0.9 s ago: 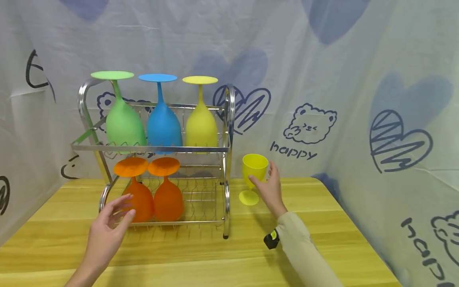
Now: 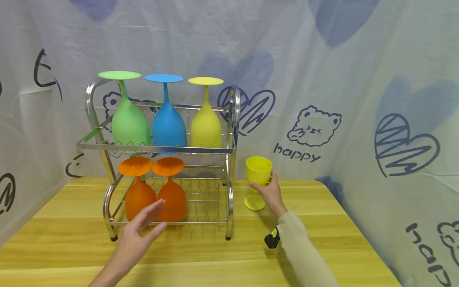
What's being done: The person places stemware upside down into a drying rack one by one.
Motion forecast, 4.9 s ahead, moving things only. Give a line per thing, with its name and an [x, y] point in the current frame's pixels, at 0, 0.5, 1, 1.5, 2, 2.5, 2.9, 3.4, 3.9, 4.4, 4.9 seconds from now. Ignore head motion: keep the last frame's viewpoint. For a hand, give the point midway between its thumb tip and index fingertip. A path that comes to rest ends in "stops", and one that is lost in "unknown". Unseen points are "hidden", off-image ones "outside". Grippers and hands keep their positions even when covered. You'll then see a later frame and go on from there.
yellow plastic goblet: [257, 179] [261, 187] [254, 197] [246, 204] [240, 213] [238, 210] [233, 201] [235, 205] [234, 204] [228, 202] [219, 197]
left hand: [167, 207] [171, 202] [196, 198] [219, 199] [230, 206] [221, 205] [207, 197] [209, 200] [207, 199] [173, 200] [99, 197]
right hand: [257, 174] [259, 182] [251, 194] [243, 204] [235, 212] [237, 210] [242, 209] [238, 200] [236, 200] [230, 198] [218, 193]

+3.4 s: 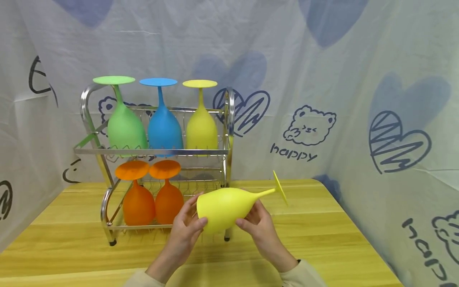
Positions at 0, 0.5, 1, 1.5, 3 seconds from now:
yellow plastic goblet: [232, 206] [231, 205] [226, 203] [216, 198] [199, 194]
left hand: [206, 201] [204, 200] [170, 203] [96, 201] [112, 200]
right hand: [235, 200] [233, 200] [227, 199] [215, 195] [200, 189]

